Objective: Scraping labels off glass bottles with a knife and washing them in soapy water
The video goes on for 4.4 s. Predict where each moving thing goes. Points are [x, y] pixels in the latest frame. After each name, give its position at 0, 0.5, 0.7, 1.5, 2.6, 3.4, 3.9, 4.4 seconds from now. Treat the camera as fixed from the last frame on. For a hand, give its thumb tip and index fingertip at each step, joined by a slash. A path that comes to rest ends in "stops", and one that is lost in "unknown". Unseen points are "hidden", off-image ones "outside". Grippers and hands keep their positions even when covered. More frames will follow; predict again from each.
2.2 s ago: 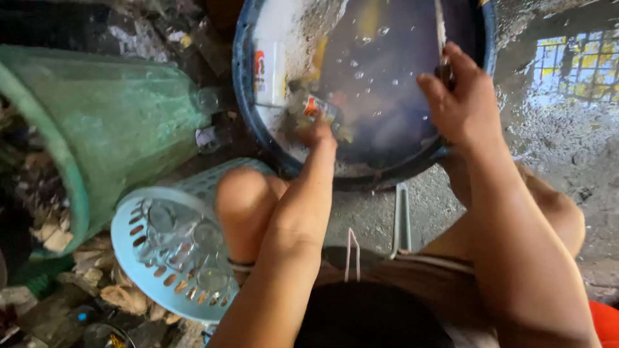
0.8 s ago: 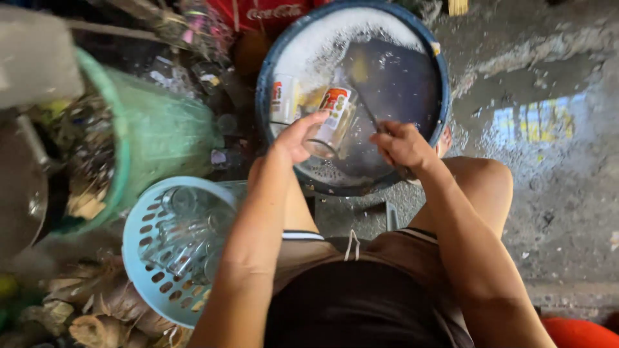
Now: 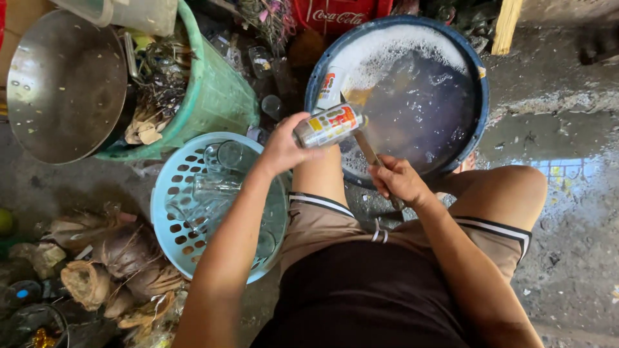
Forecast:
clear glass jar: [331, 126] [331, 130] [330, 128] [335, 130] [319, 135] [328, 140] [325, 137] [321, 138]
kitchen knife: [367, 147] [361, 139] [321, 125] [313, 139] [337, 134] [350, 138] [360, 134] [351, 130]
left hand: [326, 158]/[310, 116] [328, 154]/[309, 120] [322, 156]/[307, 120] [320, 156]/[309, 123] [313, 163]/[296, 129] [315, 162]/[307, 132] [318, 166]/[300, 130] [317, 167]/[298, 130]
right hand: [370, 167]/[375, 177] [355, 155]/[357, 140] [355, 159]/[355, 147] [321, 173]/[320, 154] [342, 161]/[343, 144] [348, 162]/[347, 151] [356, 151]/[355, 140] [349, 152]/[349, 136]

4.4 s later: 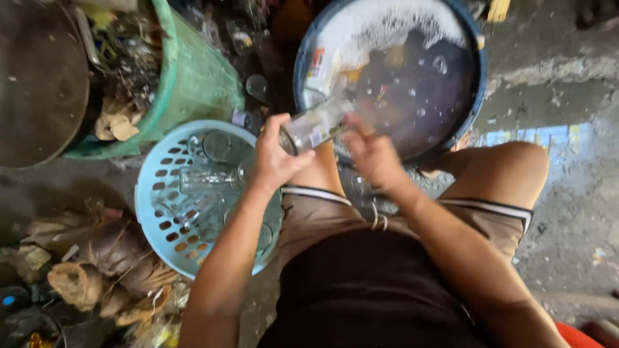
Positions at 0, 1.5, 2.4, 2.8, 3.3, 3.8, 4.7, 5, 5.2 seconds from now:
kitchen knife: [348, 116] [346, 102] [307, 128] [344, 109] [346, 105] [354, 115] [350, 116] [347, 118] [358, 117]
left hand: [313, 158]/[290, 118] [310, 150]/[288, 115] [308, 148]/[287, 113] [305, 147]/[283, 115] [312, 149]/[288, 113] [307, 150]/[284, 115] [295, 157]/[285, 120] stops
right hand: [347, 141]/[346, 122] [347, 129]/[351, 114] [339, 150]/[340, 139] [342, 136]/[344, 117] [343, 132]/[347, 112] [352, 133]/[355, 115] [352, 147]/[352, 129] [350, 146]/[347, 129] [361, 132]/[360, 126]

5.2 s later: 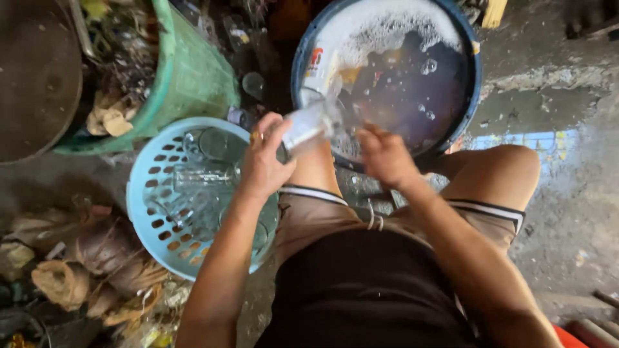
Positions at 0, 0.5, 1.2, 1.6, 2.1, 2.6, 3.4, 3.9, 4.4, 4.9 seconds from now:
kitchen knife: [358, 118] [350, 126] [305, 135] [351, 123] [299, 144] [316, 128] [342, 116] [353, 117] [344, 119] [294, 156]
left hand: [293, 157]/[290, 122] [305, 157]/[266, 107] [320, 148]/[288, 120] [312, 147]/[281, 120] [300, 150]/[275, 121] [307, 148]/[275, 117] [304, 147]/[275, 120] [304, 153]/[274, 118] [307, 149]/[270, 114] [299, 147]/[269, 123]
right hand: [361, 133]/[359, 127] [362, 150]/[357, 162] [325, 185]/[325, 178] [349, 147]/[347, 137] [320, 184]/[314, 163] [330, 164]/[324, 153] [345, 145]/[346, 123] [350, 140]/[350, 124] [349, 144]/[350, 127] [312, 191]/[307, 164]

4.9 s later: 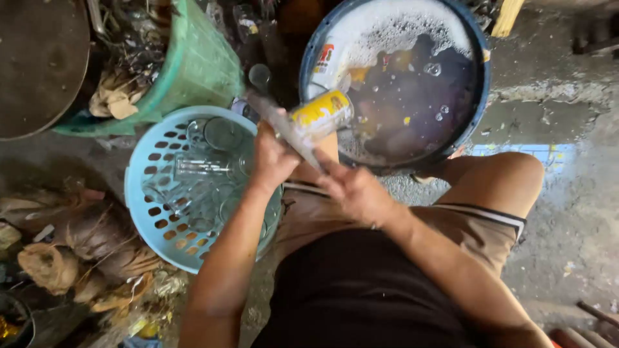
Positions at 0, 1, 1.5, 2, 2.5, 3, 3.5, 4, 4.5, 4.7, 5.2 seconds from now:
clear glass jar: [317, 117] [327, 122] [333, 126] [326, 119] [382, 96] [383, 96] [389, 90] [341, 101] [336, 110] stops
kitchen knife: [306, 151] [376, 115] [315, 132] [359, 126] [433, 130] [434, 129] [423, 112] [366, 120] [338, 109] [353, 116] [346, 114]
left hand: [310, 143]/[282, 116] [321, 151]/[300, 115] [321, 152]/[306, 117] [318, 147]/[300, 109] [370, 112]/[369, 82] [376, 107]/[375, 81] [377, 108]/[378, 73] [326, 126]/[318, 87] [317, 133]/[316, 104] stops
right hand: [322, 188]/[318, 160] [340, 166]/[334, 156] [332, 171]/[327, 152] [359, 152]/[360, 134] [420, 133]/[416, 136] [421, 134]/[417, 137] [411, 135]/[406, 131] [366, 150]/[367, 135] [352, 150]/[352, 135] [356, 135]/[351, 127] [353, 153]/[351, 129]

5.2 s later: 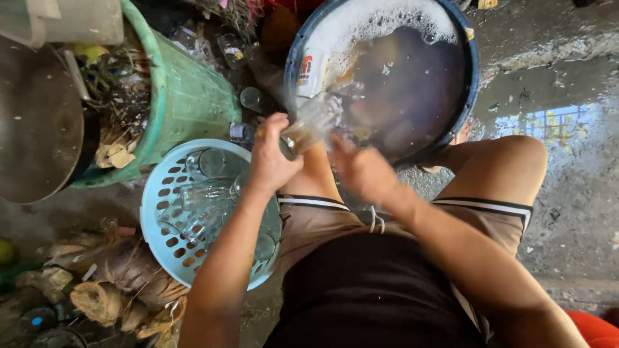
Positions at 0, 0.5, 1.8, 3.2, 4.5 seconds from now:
clear glass jar: [311, 124] [312, 120] [298, 119] [308, 110] [368, 90]
kitchen knife: [321, 126] [304, 135] [329, 123] [306, 137] hidden
left hand: [295, 149]/[287, 123] [307, 152]/[286, 118] [297, 144]/[271, 121] [305, 141]/[275, 109] [355, 106]/[360, 75]
right hand: [334, 162]/[329, 138] [333, 136]/[335, 119] [327, 147]/[328, 131] [324, 164]/[320, 144] [407, 113]/[397, 124]

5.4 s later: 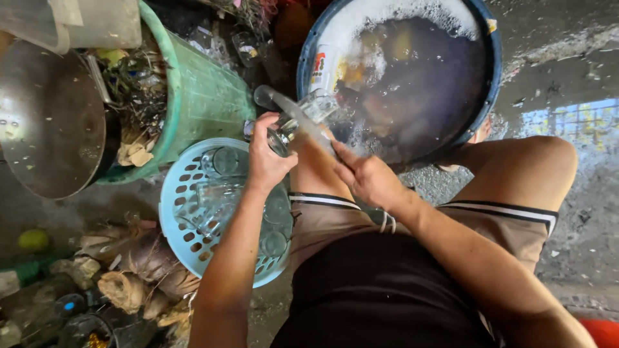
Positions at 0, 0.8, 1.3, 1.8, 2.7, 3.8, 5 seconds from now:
clear glass jar: [303, 120] [304, 123] [304, 121] [306, 118] [316, 125] [309, 127] [306, 123]
kitchen knife: [314, 130] [345, 123] [340, 113] [341, 119] [333, 124] [344, 124] [330, 138]
left hand: [293, 152]/[277, 118] [295, 154]/[281, 120] [301, 148]/[283, 113] [303, 148]/[279, 112] [299, 154]/[292, 128] [308, 156]/[280, 129] [297, 146]/[282, 138]
right hand: [332, 167]/[329, 147] [351, 155]/[354, 136] [341, 143]/[341, 127] [343, 147]/[344, 129] [353, 158]/[347, 141] [344, 148]/[345, 129] [344, 166]/[341, 176]

